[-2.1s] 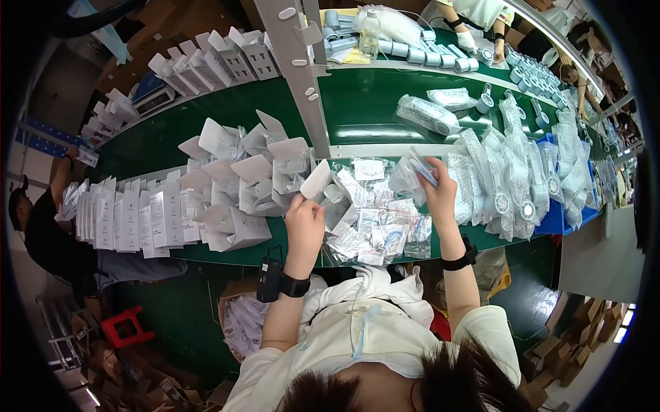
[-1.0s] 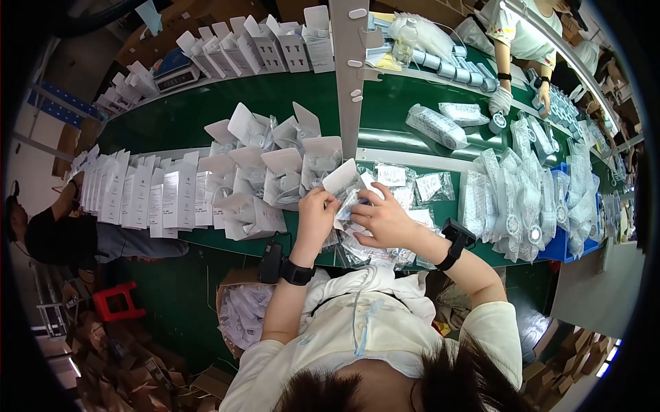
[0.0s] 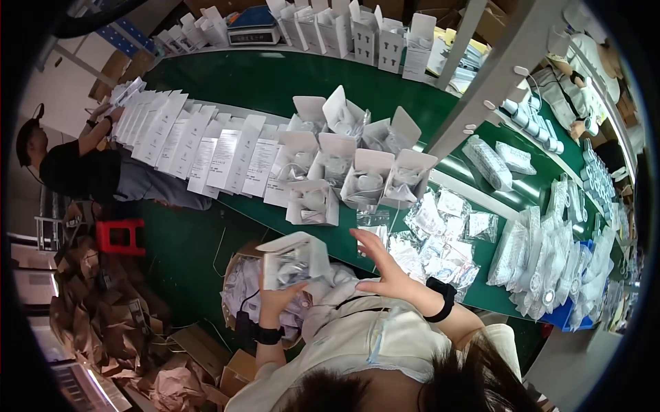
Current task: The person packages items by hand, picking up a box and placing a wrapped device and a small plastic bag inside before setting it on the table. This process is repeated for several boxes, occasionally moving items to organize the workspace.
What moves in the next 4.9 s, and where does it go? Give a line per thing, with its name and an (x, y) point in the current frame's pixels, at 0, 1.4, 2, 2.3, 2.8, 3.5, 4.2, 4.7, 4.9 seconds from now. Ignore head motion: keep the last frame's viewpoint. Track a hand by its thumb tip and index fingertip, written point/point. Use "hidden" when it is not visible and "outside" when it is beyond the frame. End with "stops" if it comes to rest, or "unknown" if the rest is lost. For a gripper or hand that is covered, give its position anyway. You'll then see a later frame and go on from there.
white carton box: (294, 262) (317, 208) stops
white carton box: hidden (204, 127) (418, 255) (419, 252) (436, 215) (417, 231) (404, 236) (416, 221) (411, 221)
bubble-wrapped handheld fan: (487, 163) (487, 163) (475, 156) (461, 150) (502, 219) (494, 191) (451, 223) hidden hidden
bubble-wrapped handheld fan: (515, 159) (515, 159) (515, 159) (515, 159) (515, 159) (515, 159) (498, 198) (495, 251) (495, 251)
small plastic accessory bag: hidden hidden hidden hidden hidden (523, 211) (523, 211) (503, 228) (542, 231)
left hand: (308, 282)/(283, 251) (208, 182)/(157, 157) (421, 274)/(413, 228) (423, 276)/(413, 230) (440, 253)/(435, 222) (433, 244)/(413, 217) (414, 258)/(405, 235) (418, 242)/(415, 231) (412, 232)/(407, 225)
right hand: (356, 281)/(357, 237) (338, 248)/(345, 222) (462, 147)/(470, 135) (456, 141)/(465, 125) (501, 223)/(517, 220) (466, 224)/(461, 202) (486, 214)/(502, 200) (475, 232)/(476, 221) (481, 229)/(492, 215)

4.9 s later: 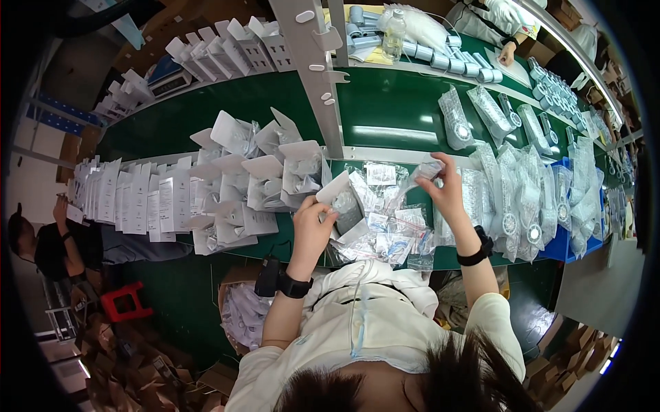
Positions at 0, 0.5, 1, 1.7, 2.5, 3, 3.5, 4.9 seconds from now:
white carton box: (341, 205) (345, 199) (298, 227) (275, 227) stops
small plastic accessory bag: (423, 175) (319, 221) hidden hidden hidden hidden hidden hidden
white carton box: hidden (166, 198) (166, 198) (166, 198) (382, 192) (402, 198) (422, 219) (395, 197)
bubble-wrapped handheld fan: (455, 117) (455, 117) (455, 117) (455, 117) (455, 117) (424, 127) (471, 209) (401, 202)
left hand: (340, 216)/(332, 211) (329, 216)/(325, 214) (281, 225)/(278, 219) (189, 212)/(168, 192) (391, 241)/(356, 176) (403, 226)/(392, 177) (420, 247)/(414, 201) (388, 196)/(384, 191)
right hand: (420, 190)/(427, 172) (357, 239)/(347, 229) (368, 229)/(361, 222) (349, 233)/(343, 226) (414, 142)/(411, 117) (426, 118)/(442, 99) (473, 216)/(495, 208) (458, 248)/(460, 234)

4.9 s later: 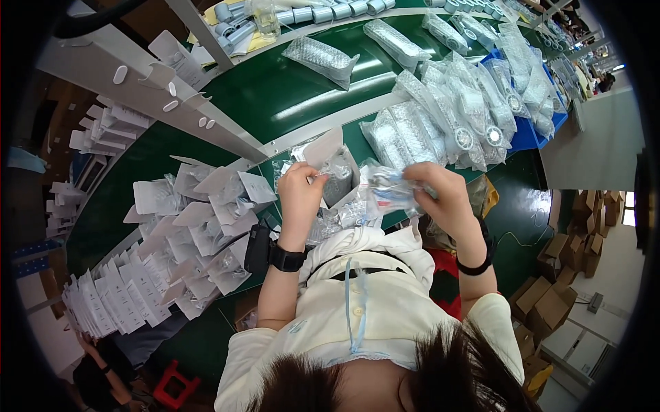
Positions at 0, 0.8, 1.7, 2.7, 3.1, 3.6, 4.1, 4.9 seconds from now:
white carton box: (330, 173) (337, 173) (298, 299) (332, 245) (334, 244) (220, 409) (69, 258) (74, 226)
small plastic accessory bag: (390, 190) (342, 183) hidden hidden hidden hidden hidden hidden
bubble-wrapped handheld fan: (321, 61) (321, 61) (321, 61) (356, 51) (402, 132) (392, 151) stops
left hand: (321, 178)/(314, 176) (322, 180)/(321, 178) (284, 311)/(277, 300) (292, 279)/(291, 264) (313, 266)/(309, 253) (213, 409)/(205, 410) (71, 255)/(71, 256) (148, 213)/(141, 200)
right hand: (414, 196)/(409, 182) (357, 207)/(352, 192) (301, 78)/(305, 44) (339, 60)/(346, 48) (399, 135)/(405, 119) (374, 143)/(368, 116) (281, 206)/(264, 172) (276, 207)/(272, 159)

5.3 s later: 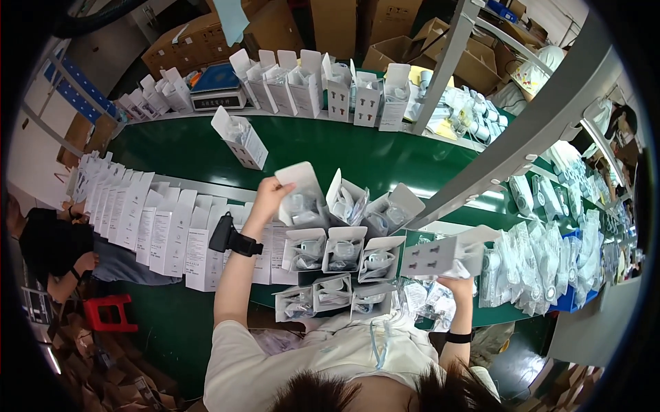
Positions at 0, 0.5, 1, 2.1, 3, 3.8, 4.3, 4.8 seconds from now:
white carton box: (332, 295) (332, 295) (332, 295) (349, 281) (350, 291) stops
white carton box: (371, 302) (371, 302) (371, 302) (384, 295) (381, 299) (400, 195) (395, 198) (392, 200)
white carton box: (302, 199) (295, 144) (231, 149) stops
white carton box: (445, 256) (445, 143) (395, 154) stops
white carton box: (379, 261) (379, 261) (379, 261) (384, 251) (394, 260) stops
white carton box: (295, 304) (295, 304) (295, 304) (310, 283) (311, 292) stops
white carton box: (346, 200) (346, 200) (346, 200) (326, 191) (323, 203) (323, 203) (316, 200) (309, 205)
white carton box: (392, 211) (392, 211) (392, 211) (373, 195) (357, 199) stops
left hand: (294, 184)/(296, 179) (282, 139)/(281, 138) (234, 245)/(224, 233) (318, 295)/(308, 286) (336, 246)/(337, 218) (387, 260)/(397, 249) (307, 190)/(297, 175) (268, 227)/(263, 206)
right hand: (438, 280)/(452, 259) (437, 157)/(460, 144) (464, 227)/(466, 217) (389, 213)/(383, 205) (380, 314)/(399, 277) (397, 218)/(421, 174) (400, 213)/(404, 177) (394, 216)/(402, 182)

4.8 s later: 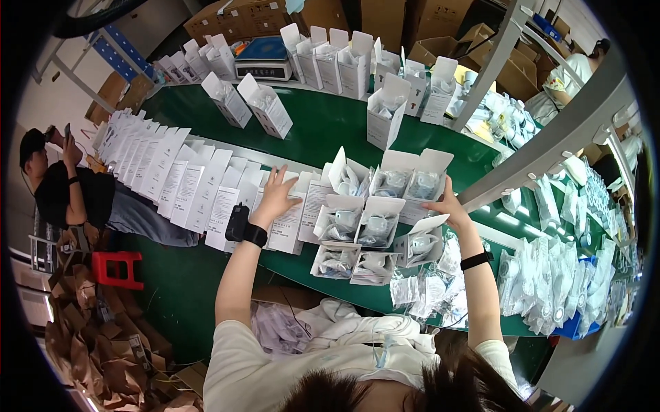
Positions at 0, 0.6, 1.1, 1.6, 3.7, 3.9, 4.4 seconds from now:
white carton box: hidden hidden hidden (218, 239) (498, 266) (496, 276) (477, 270)
bubble-wrapped handheld fan: hidden hidden hidden hidden (519, 255) (518, 262) (459, 268)
left hand: (297, 199)/(295, 177) (279, 206)/(275, 194) (271, 198)/(265, 188) (254, 225)/(238, 215) (479, 294)/(473, 261) (483, 292)/(476, 266) (453, 280)/(449, 264)
right hand: (424, 204)/(435, 172) (483, 253)/(467, 228) (492, 274)/(484, 257) (469, 277)/(464, 267) (538, 236)/(531, 225) (511, 264)/(527, 251) (469, 241)/(472, 228)

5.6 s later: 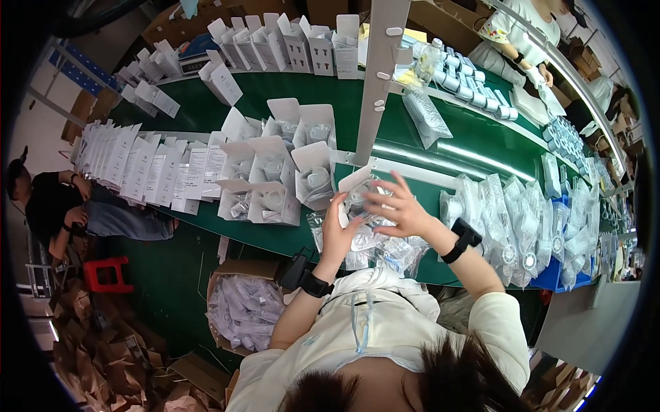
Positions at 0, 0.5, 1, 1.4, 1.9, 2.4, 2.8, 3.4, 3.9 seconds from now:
white carton box: (359, 198) (373, 167) (351, 151) stops
white carton box: hidden hidden (195, 176) (188, 180) (173, 170) (205, 244) (406, 215) (397, 205) (375, 197)
bubble-wrapped handheld fan: (425, 116) (425, 116) (425, 116) (425, 116) (384, 98) (464, 119) (484, 212) (434, 181) (391, 206)
left hand: (353, 218)/(346, 195) (293, 207)/(275, 184) (205, 179)/(187, 173) (192, 183)/(180, 180) (170, 184)/(161, 177) (153, 235)/(201, 206) (402, 240)/(400, 204) (411, 215)/(389, 195) (377, 222)/(364, 194)
right hand: (378, 229)/(371, 206) (351, 200)/(363, 177) (368, 198)/(383, 173) (403, 158)/(409, 143) (391, 109)/(397, 96) (461, 134)/(496, 101) (490, 215)/(502, 201) (422, 199)/(441, 185) (418, 242)/(414, 221)

